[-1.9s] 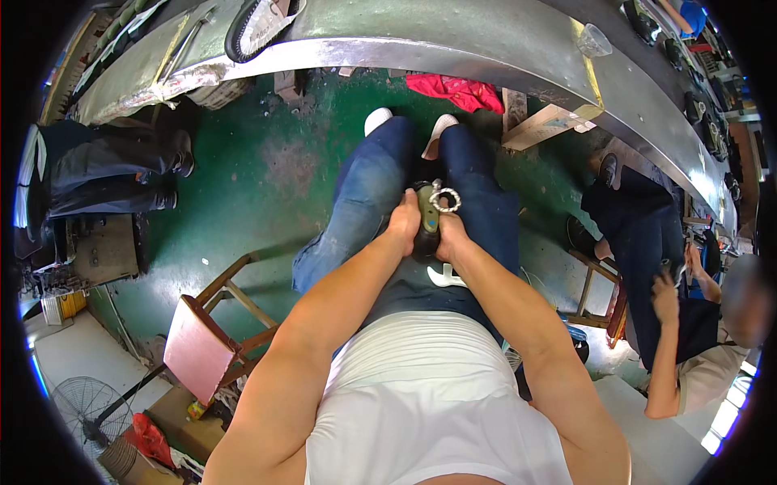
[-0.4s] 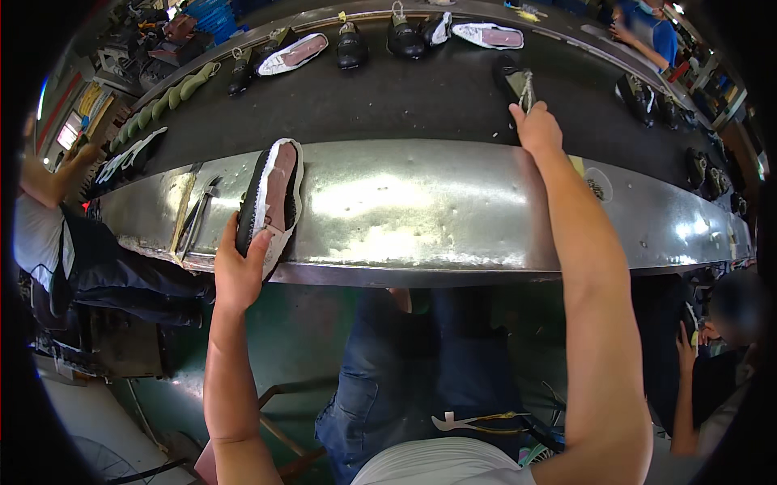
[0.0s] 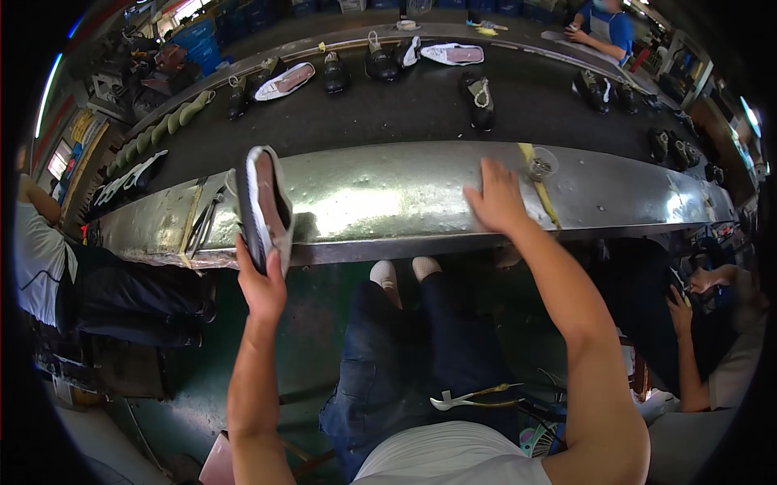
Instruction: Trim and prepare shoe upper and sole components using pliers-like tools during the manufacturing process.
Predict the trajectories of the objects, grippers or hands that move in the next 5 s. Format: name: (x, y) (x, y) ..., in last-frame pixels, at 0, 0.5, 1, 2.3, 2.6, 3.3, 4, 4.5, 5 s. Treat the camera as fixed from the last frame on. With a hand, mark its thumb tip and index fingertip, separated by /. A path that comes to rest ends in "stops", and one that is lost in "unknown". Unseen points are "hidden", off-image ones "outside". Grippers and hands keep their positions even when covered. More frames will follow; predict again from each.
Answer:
black loafer with white lining on a last: (265, 209) (440, 367) (415, 368) (391, 378) (391, 409) (406, 427) (422, 351) (441, 355) (449, 359)
metal lasting pliers: (471, 399) (475, 399) (492, 377) (423, 383) (455, 376) (421, 389) (454, 329) (472, 347) (470, 375)
left hand: (272, 252)/(239, 233) (431, 402)/(409, 364) (426, 338)/(414, 305) (371, 359)/(362, 332) (398, 443)/(368, 391) (423, 452)/(378, 415) (404, 360)/(398, 342) (429, 361)/(437, 354) (437, 395)/(435, 352)
right hand: (468, 188)/(487, 163) (490, 420)/(490, 394) (496, 409)/(495, 399) (439, 408)/(432, 388) (438, 420)/(436, 398) (404, 421)/(397, 408) (429, 370)/(442, 353) (460, 374)/(458, 358) (490, 395)/(487, 380)

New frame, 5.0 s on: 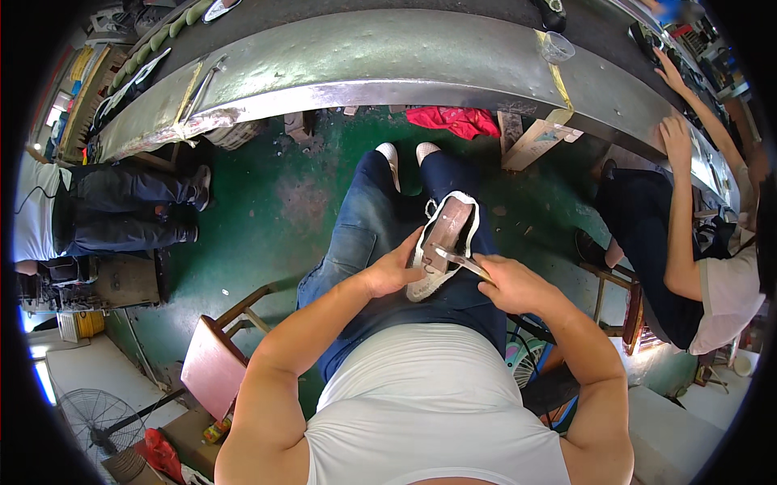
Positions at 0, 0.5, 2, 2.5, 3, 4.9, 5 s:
black loafer with white lining on a last: (442, 245) (436, 243) (440, 247) (441, 245) (434, 223) (435, 242) (435, 242)
metal lasting pliers: (463, 262) (441, 264) (442, 246) (447, 268) (496, 258) (453, 249) (455, 251)
left hand: (424, 277)/(427, 230) (402, 230)/(417, 235) (424, 262)/(414, 236) (425, 290)/(417, 234) (441, 191)/(433, 170) (427, 221)/(428, 216) (428, 221)/(428, 216)
right hand: (481, 285)/(480, 268) (458, 285)/(466, 275) (452, 264)/(462, 265) (455, 282)/(465, 279) (492, 271)/(486, 272) (462, 268)/(470, 270) (459, 271)/(468, 272)

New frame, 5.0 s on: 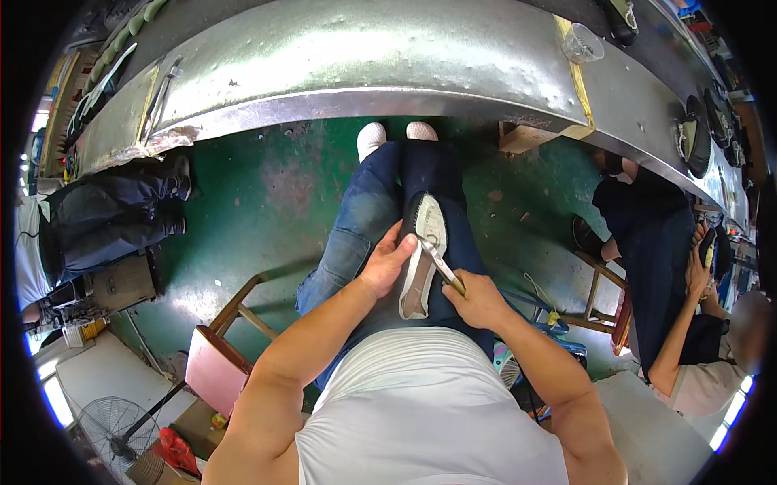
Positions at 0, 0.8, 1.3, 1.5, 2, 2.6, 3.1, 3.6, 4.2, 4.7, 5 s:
black loafer with white lining on a last: (421, 255) (432, 258) (428, 263) (424, 261) (435, 263) (438, 261) (433, 263) (347, 253) outside outside outside
metal lasting pliers: (442, 266) (485, 234) (455, 235) (474, 263) (460, 292) (460, 302) (450, 273) (562, 214) (633, 87) (637, 102) (639, 109)
left hand: (412, 237)/(414, 221) (442, 242)/(426, 229) (442, 248)/(422, 230) (439, 244)/(422, 231) (440, 261)/(424, 227) (432, 277)/(407, 234) (430, 296)/(405, 246) (323, 299)/(345, 231) outside outside outside
right hand: (446, 289)/(456, 287) (492, 260)/(483, 264) (468, 257)/(481, 263) (481, 291)/(487, 293) (473, 310)/(478, 304) (474, 318)/(484, 324) (462, 290)/(473, 295) (560, 245)/(564, 235) (637, 104)/(649, 103) (641, 118)/(654, 117) (642, 122)/(653, 121)

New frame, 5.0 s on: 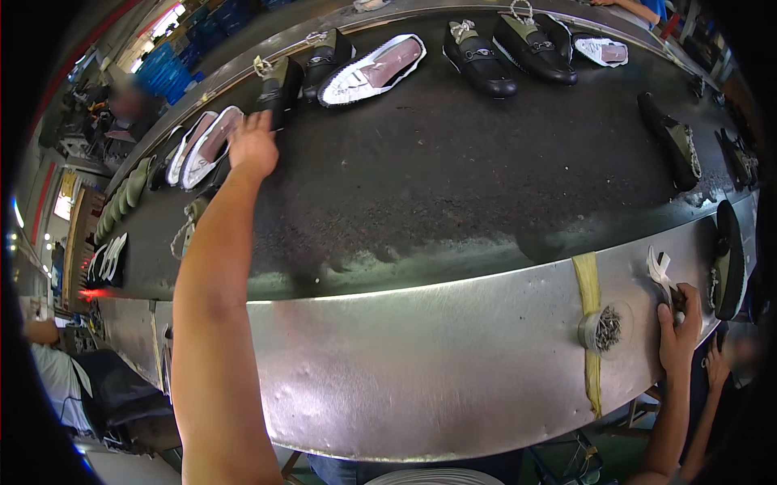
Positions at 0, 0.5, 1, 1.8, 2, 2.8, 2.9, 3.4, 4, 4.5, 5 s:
metal lasting pliers: (664, 281) (668, 294) (660, 288) (658, 273) (643, 361) outside outside outside outside stops
black loafer with white lining on a last: (371, 70) (371, 70) (372, 69) (251, 425) (268, 414) outside outside outside outside outside outside
black loafer with white lining and cord loop: (325, 63) (322, 64) (321, 64) (210, 349) (221, 355) stops
left hand: (271, 137)/(264, 110) (307, 85)/(293, 73) (352, 91)/(317, 94) (246, 431)/(214, 404) (279, 409)/(243, 367) outside/(380, 469) outside/(379, 471) outside outside outside/(412, 482) outside/(421, 483)
right hand: (667, 306)/(680, 288) (665, 319)/(683, 298) (659, 313)/(675, 295) (653, 280)/(670, 260) (629, 361)/(648, 339) outside outside outside outside (437, 472)/(425, 482) (442, 473)/(432, 476)

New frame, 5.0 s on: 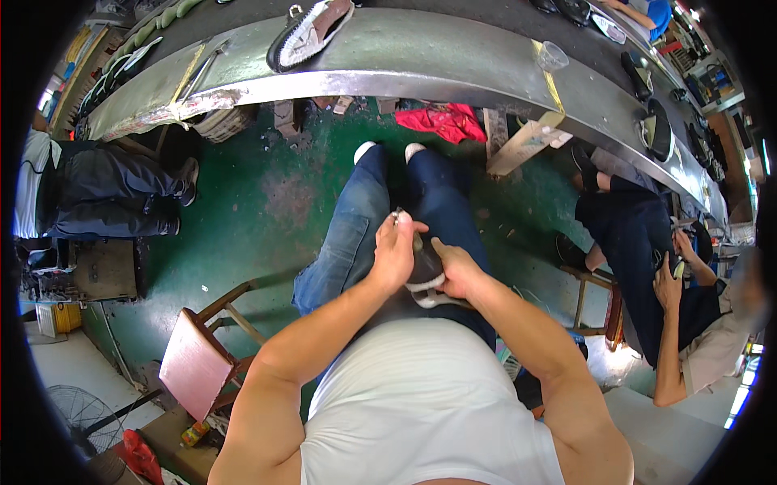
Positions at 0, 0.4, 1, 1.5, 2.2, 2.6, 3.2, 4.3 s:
metal lasting pliers: (444, 299) (444, 299) (444, 299) (444, 299) (444, 299) (444, 299) (444, 299) (460, 209)
black loafer with white lining on a last: (421, 257) (428, 245) (427, 242) (434, 242) (449, 241) (445, 233) (445, 198) (393, 244)
left hand: (403, 215)/(422, 225) (411, 238)/(399, 218) (419, 213)/(428, 211) (422, 201)/(438, 218) (444, 186)/(456, 213) (438, 177)/(447, 198) (437, 237)/(429, 169) (385, 246)/(379, 242)
right hand: (436, 236)/(422, 247) (452, 231)/(435, 242) (441, 230)/(424, 235) (446, 230)/(429, 238) (468, 244)/(469, 260) (441, 258)/(447, 204) (454, 220)/(462, 160) (446, 226)/(445, 233)

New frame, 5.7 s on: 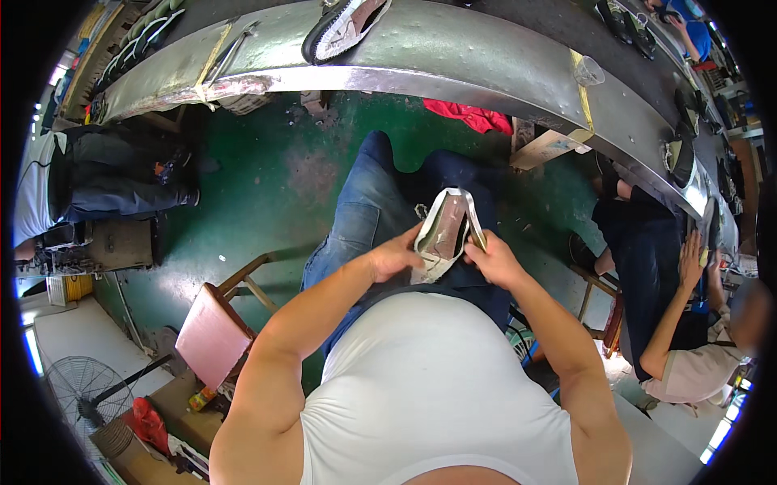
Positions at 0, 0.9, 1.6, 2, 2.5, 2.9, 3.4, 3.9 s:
metal lasting pliers: (475, 223) (464, 248) (453, 258) (460, 242) (469, 234) (484, 244) (467, 213) (469, 246)
black loafer with white lining on a last: (441, 235) (451, 235) (444, 230) (452, 231) (453, 233) (459, 236) (451, 234) (449, 239)
left hand: (425, 265)/(433, 226) (440, 272)/(427, 233) (414, 230)/(423, 230) (429, 233)/(428, 218) (437, 241)/(437, 219) (447, 252)/(458, 228) (448, 256)/(457, 227) (438, 264)/(420, 230)
right hand: (469, 250)/(474, 248) (491, 267)/(494, 261) (467, 279)/(473, 271) (476, 260)/(480, 250) (486, 254)/(489, 243) (497, 264)/(500, 256) (476, 235)/(487, 240) (474, 263)/(479, 272)

